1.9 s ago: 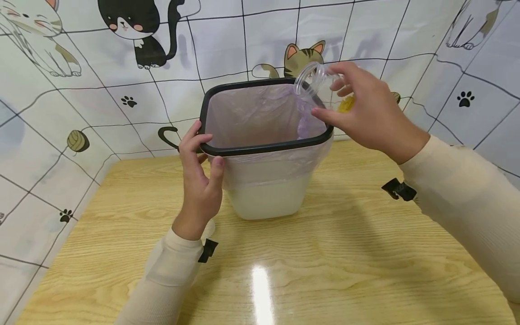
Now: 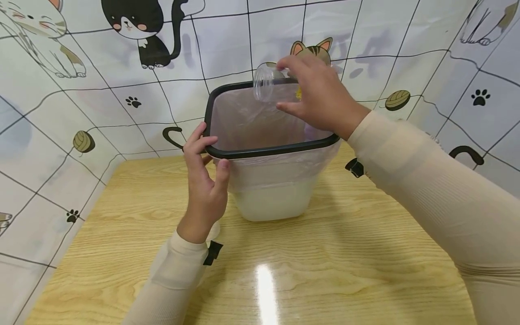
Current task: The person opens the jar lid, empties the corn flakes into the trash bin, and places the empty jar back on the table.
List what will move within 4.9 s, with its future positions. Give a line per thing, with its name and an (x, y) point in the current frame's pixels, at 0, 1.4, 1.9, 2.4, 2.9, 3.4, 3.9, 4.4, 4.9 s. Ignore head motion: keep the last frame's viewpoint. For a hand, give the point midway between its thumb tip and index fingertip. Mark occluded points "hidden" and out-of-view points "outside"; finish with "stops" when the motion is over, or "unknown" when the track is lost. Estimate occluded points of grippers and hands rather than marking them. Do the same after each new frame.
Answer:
clear plastic jar: (275, 82) (279, 95) (277, 94) (278, 94) (278, 95) stops
right hand: (281, 87) (280, 98) (280, 95) (281, 94) (281, 94) (283, 96) stops

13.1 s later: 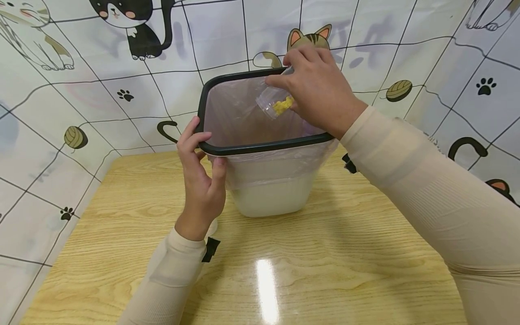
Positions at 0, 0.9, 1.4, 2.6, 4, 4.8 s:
clear plastic jar: (279, 97) (279, 97) (278, 93) (277, 95) (273, 91) (305, 74)
right hand: (285, 92) (283, 91) (285, 86) (284, 80) (280, 82) (314, 69)

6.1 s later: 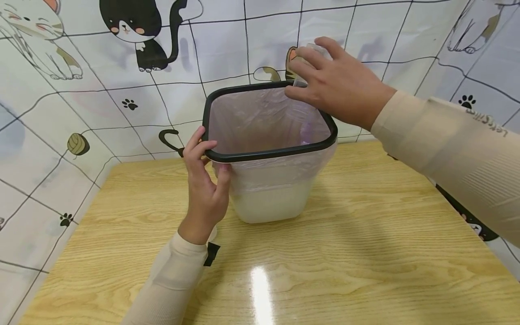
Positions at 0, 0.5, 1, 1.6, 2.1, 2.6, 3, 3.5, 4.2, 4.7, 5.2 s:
clear plastic jar: (304, 88) (304, 88) (304, 87) (312, 87) (319, 87) (334, 89) (349, 119) (356, 163) (335, 202) (312, 220) (287, 231)
right hand: (315, 87) (314, 87) (314, 86) (319, 84) (327, 87) (339, 94) (346, 125) (354, 160) (330, 203) (307, 221) (283, 234)

